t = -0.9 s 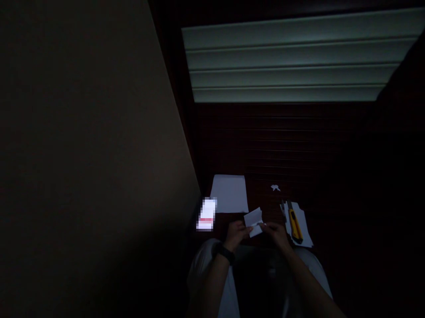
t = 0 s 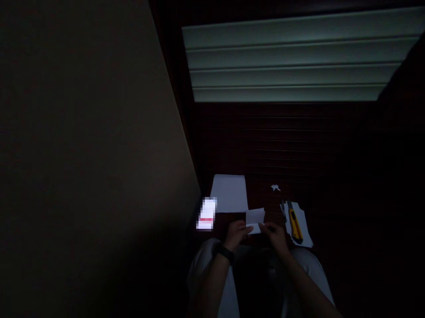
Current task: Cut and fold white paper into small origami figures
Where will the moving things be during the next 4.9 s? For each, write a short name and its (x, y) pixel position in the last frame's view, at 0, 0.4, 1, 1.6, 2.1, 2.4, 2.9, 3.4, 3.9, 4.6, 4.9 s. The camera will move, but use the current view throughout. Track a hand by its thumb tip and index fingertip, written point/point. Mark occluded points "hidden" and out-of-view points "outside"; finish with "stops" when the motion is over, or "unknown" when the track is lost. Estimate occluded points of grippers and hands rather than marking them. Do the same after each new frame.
small folded white paper: (254, 222) (255, 222) (256, 224) (255, 225) (255, 227) (256, 228) (257, 229) stops
right hand: (262, 224)/(261, 229) (262, 224)/(262, 227) (260, 227)/(258, 224) (260, 229)/(258, 224) (258, 234)/(255, 225) (256, 238)/(254, 225) (257, 232)/(255, 225) stops

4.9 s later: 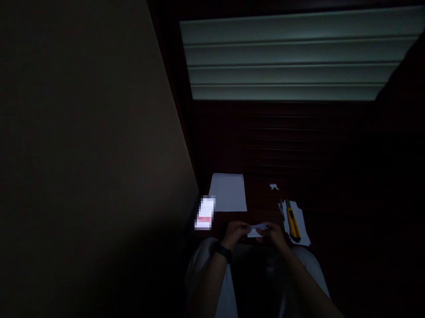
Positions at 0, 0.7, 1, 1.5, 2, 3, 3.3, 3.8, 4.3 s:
small folded white paper: (256, 230) (256, 226) (255, 224) (254, 221) (253, 221) (252, 221) (252, 221) (254, 222) (251, 212)
left hand: (252, 228)/(251, 227) (250, 225)/(250, 225) (249, 224)/(249, 221) (248, 222)/(248, 225) (248, 222)/(246, 228) (248, 223)/(245, 229) (248, 224)/(245, 230) (249, 226)/(249, 229) (247, 211)/(248, 215)
right hand: (258, 229)/(258, 225) (253, 231)/(256, 221) (249, 231)/(254, 219) (248, 229)/(252, 220) (252, 228)/(257, 219) (260, 221)/(261, 217) (258, 225)/(261, 218) (258, 225)/(258, 217) (255, 215)/(252, 208)

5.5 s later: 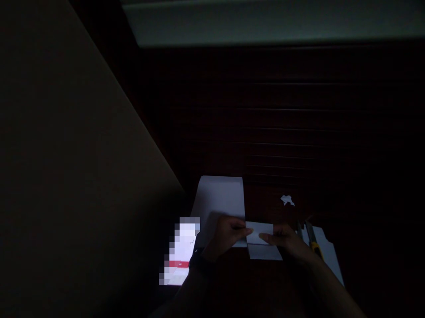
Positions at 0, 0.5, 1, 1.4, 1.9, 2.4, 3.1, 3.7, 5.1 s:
small folded white paper: (261, 239) (260, 239) (259, 236) (260, 231) (261, 229) (260, 229) (260, 232) (258, 229) (257, 233)
left hand: (252, 230)/(247, 235) (248, 225)/(247, 231) (245, 217)/(248, 228) (254, 229)/(253, 235) (253, 227)/(254, 231) (256, 232)/(255, 230) (255, 229)/(257, 228) (245, 220)/(254, 217) (253, 225)/(247, 218)
right hand: (266, 237)/(260, 238) (262, 238)/(261, 244) (263, 232)/(258, 235) (266, 227)/(258, 225) (266, 229)/(258, 222) (264, 231)/(258, 225) (266, 233)/(259, 225) (267, 228)/(260, 227) (260, 228)/(255, 220)

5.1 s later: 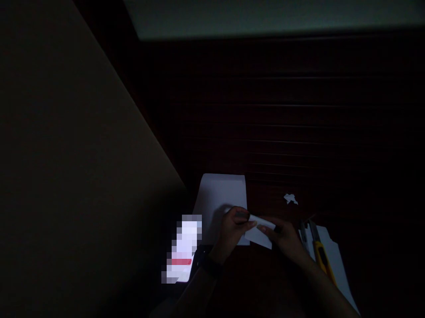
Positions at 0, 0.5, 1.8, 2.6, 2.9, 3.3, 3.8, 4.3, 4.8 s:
left hand: (256, 223)/(249, 216) (256, 228)/(254, 231) (255, 223)/(255, 218) (253, 222)/(256, 221) (253, 221)/(256, 219) (255, 222)/(257, 219) (257, 224)/(256, 221) (255, 223)/(257, 222) (257, 231)/(261, 231)
right hand: (262, 226)/(257, 218) (262, 229)/(256, 214) (262, 229)/(258, 221) (261, 230)/(259, 224) (260, 230)/(260, 225) (262, 229)/(261, 223) (266, 229)/(261, 214) (264, 229)/(259, 219) (263, 230)/(260, 227)

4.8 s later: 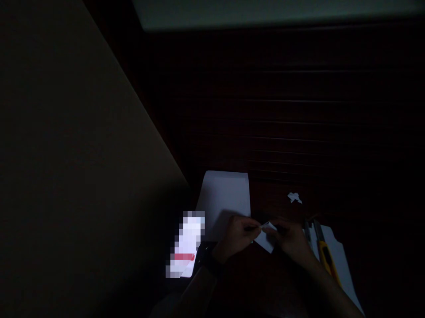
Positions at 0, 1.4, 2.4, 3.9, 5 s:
small folded white paper: (266, 237) (267, 226) (267, 228) (267, 238) (264, 234)
left hand: (262, 229)/(266, 230) (257, 218)/(259, 222) (260, 220)/(259, 228) (266, 225)/(266, 222) (260, 223)/(260, 220)
right hand: (267, 228)/(264, 225) (272, 222)/(270, 210) (273, 221)/(268, 213) (271, 222)/(268, 218) (268, 226)/(263, 220)

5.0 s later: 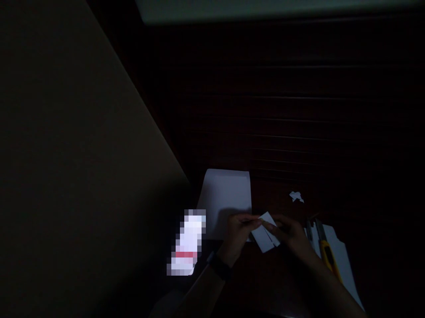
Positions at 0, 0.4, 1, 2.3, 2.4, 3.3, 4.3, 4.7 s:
small folded white paper: (266, 232) (264, 229) (264, 230) (267, 239) (269, 240) (264, 233) (251, 237) (261, 234)
left hand: (262, 221)/(261, 218) (261, 218)/(261, 215) (263, 220)/(262, 216) (265, 225)/(264, 223) (266, 227)/(266, 225) (262, 220)/(261, 219) (252, 213)/(251, 216) (261, 217)/(260, 217)
right hand: (269, 225)/(264, 218) (266, 227)/(262, 220) (265, 232)/(263, 221) (271, 222)/(268, 222) (271, 223)/(269, 224) (268, 225)/(270, 236) (265, 233)/(268, 247) (272, 225)/(268, 227)

